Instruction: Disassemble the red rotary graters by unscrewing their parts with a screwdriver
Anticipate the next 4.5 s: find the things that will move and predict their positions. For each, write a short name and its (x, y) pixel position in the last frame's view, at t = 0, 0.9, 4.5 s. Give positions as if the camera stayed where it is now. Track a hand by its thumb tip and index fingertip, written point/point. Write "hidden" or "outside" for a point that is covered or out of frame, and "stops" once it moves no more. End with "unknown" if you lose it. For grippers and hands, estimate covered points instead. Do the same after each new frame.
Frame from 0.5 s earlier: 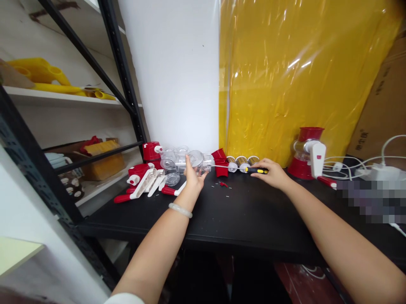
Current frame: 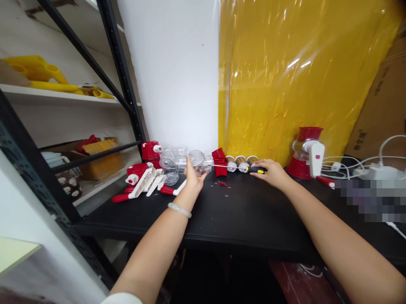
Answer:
right hand: (252, 173)/(253, 169) (251, 181)/(247, 177) (251, 181)/(254, 182)

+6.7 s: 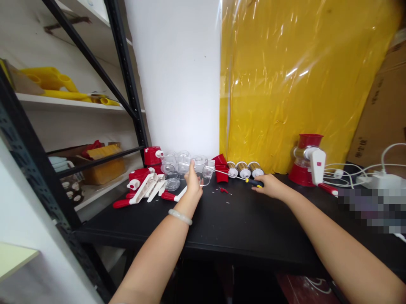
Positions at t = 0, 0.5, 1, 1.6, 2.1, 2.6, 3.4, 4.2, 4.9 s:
right hand: (253, 189)/(253, 187) (258, 189)/(251, 184) (252, 187)/(255, 185) (253, 187)/(250, 183) (254, 188)/(247, 179) (254, 186)/(252, 183) (253, 184)/(253, 181) (252, 186)/(249, 181) (252, 189)/(254, 190)

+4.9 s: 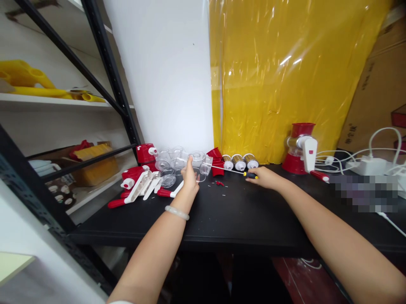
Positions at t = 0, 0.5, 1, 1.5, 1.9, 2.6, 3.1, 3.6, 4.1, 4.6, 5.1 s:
right hand: (247, 180)/(249, 181) (251, 182)/(244, 175) (247, 181)/(246, 177) (249, 182)/(245, 179) (244, 177)/(247, 176) (244, 180)/(242, 175) (246, 179)/(246, 181) (244, 184)/(241, 176) (242, 180)/(248, 179) (251, 181)/(243, 173) (244, 179)/(251, 179)

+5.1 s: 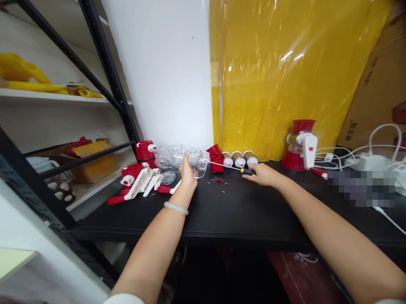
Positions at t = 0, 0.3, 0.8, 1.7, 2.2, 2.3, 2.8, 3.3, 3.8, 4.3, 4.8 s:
right hand: (244, 175)/(251, 176) (244, 170)/(247, 173) (246, 177)/(243, 174) (246, 175)/(240, 167) (246, 170)/(248, 166) (248, 171)/(244, 166) (249, 173)/(247, 170) (245, 170)/(245, 168) (246, 174)/(240, 165) (248, 177)/(247, 173) (250, 178)/(240, 170)

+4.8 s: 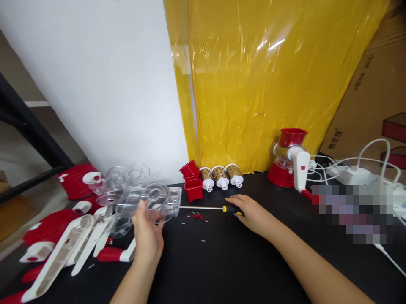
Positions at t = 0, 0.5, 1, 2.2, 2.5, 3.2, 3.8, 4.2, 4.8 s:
clear plastic grater housing: (152, 201) (151, 202) (155, 201) (159, 206) stops
long screwdriver with black and yellow handle: (225, 209) (224, 207) (229, 206) (227, 199) stops
right hand: (238, 213)/(225, 203) (238, 214)/(228, 205) (238, 211)/(241, 212) (241, 207)/(231, 200) (240, 211)/(234, 203) (237, 215)/(237, 209) (241, 211)/(233, 204) (236, 213)/(239, 210) (241, 212)/(237, 207)

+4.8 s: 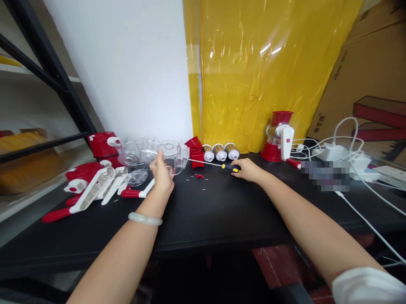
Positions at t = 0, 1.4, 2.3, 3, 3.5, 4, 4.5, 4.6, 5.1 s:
clear plastic grater housing: (169, 156) (170, 159) (171, 154) (170, 155) (171, 150) (174, 144) (179, 147) (175, 147) (164, 145)
left hand: (158, 151)/(161, 158) (160, 151)/(161, 159) (175, 155)/(162, 152) (166, 151)/(161, 155) unknown

